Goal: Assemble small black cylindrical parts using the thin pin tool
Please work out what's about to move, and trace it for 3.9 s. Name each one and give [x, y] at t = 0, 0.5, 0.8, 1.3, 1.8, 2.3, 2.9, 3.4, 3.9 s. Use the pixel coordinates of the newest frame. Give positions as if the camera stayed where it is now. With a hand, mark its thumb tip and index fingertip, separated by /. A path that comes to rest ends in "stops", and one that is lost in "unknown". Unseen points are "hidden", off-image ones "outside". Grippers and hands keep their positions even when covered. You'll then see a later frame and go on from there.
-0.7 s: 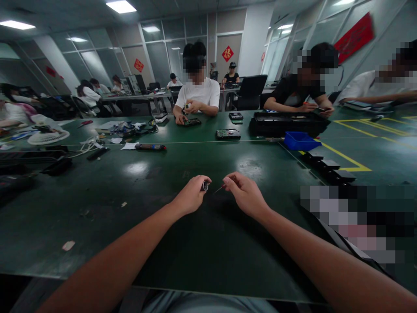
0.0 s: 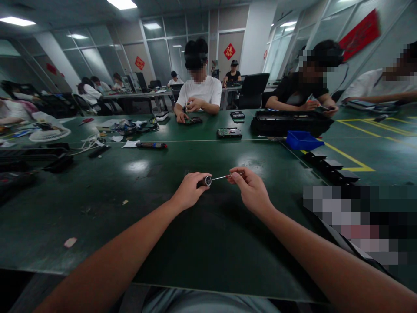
black cylindrical part with silver rim: [205, 182] [204, 180] [205, 182] [204, 181] [206, 181] [205, 181] [203, 179] [206, 179] [213, 183]
thin pin tool with red handle: [223, 177] [224, 177] [223, 177] [222, 179] [223, 181] [223, 176] [227, 176] [231, 171] [231, 173]
left hand: [207, 186]/[212, 176] [207, 185]/[211, 175] [207, 186]/[212, 175] [207, 187]/[212, 176] [208, 187]/[212, 177] [208, 186]/[212, 174] [206, 184]/[209, 175] [213, 182]/[212, 179] [218, 189]/[215, 186]
right hand: [232, 172]/[229, 172] [233, 172]/[231, 173] [233, 172]/[230, 173] [228, 174]/[229, 181] [231, 174]/[225, 173] [234, 169]/[231, 171] [242, 165]/[238, 171] [249, 163]/[243, 167] [245, 163]/[239, 167]

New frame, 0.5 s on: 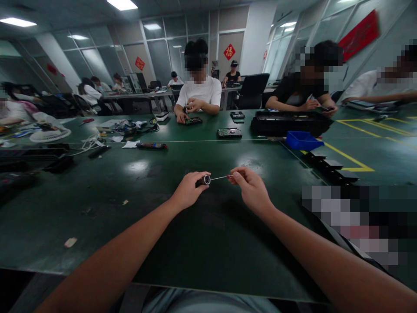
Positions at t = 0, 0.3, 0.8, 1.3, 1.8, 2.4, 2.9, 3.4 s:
black cylindrical part with silver rim: [204, 180] [205, 182] [204, 182] [206, 182] [205, 181] [203, 179] [206, 179] [213, 183]
thin pin tool with red handle: [223, 177] [223, 177] [222, 179] [223, 181] [223, 176] [227, 176] [231, 171] [231, 173]
left hand: [207, 185]/[211, 175] [207, 186]/[212, 175] [207, 187]/[212, 176] [208, 187]/[212, 177] [208, 186]/[212, 174] [206, 184]/[209, 175] [213, 182]/[212, 179] [218, 189]/[215, 186]
right hand: [233, 172]/[230, 173] [233, 172]/[230, 173] [228, 174]/[229, 181] [231, 174]/[225, 174] [234, 169]/[231, 172] [242, 165]/[238, 171] [248, 163]/[243, 167] [245, 163]/[239, 167]

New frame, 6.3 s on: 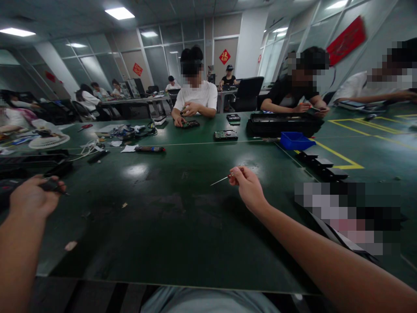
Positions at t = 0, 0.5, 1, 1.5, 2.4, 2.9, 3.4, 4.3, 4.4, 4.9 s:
black cylindrical part with silver rim: [51, 185] [150, 159] [203, 183] [205, 182] stops
left hand: [57, 181]/[51, 175] [151, 154]/[151, 142] [204, 189]/[207, 172] [208, 187]/[212, 177] stops
right hand: [233, 167]/[230, 173] [234, 167]/[231, 173] [234, 166]/[231, 174] [232, 169]/[228, 170] [230, 170]/[227, 172] [227, 168]/[236, 189] [226, 171]/[235, 191] [227, 174]/[222, 174] [228, 173]/[222, 176] [229, 172]/[224, 174]

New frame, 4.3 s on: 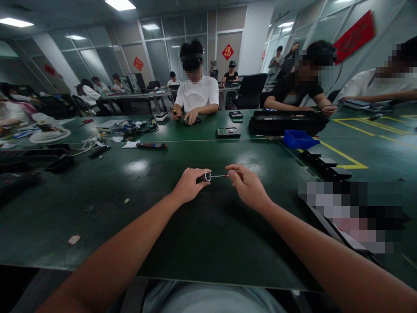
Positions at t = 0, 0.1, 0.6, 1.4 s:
right hand: [230, 171]/[225, 171] [231, 170]/[224, 174] [232, 170]/[227, 171] [239, 163]/[236, 170]

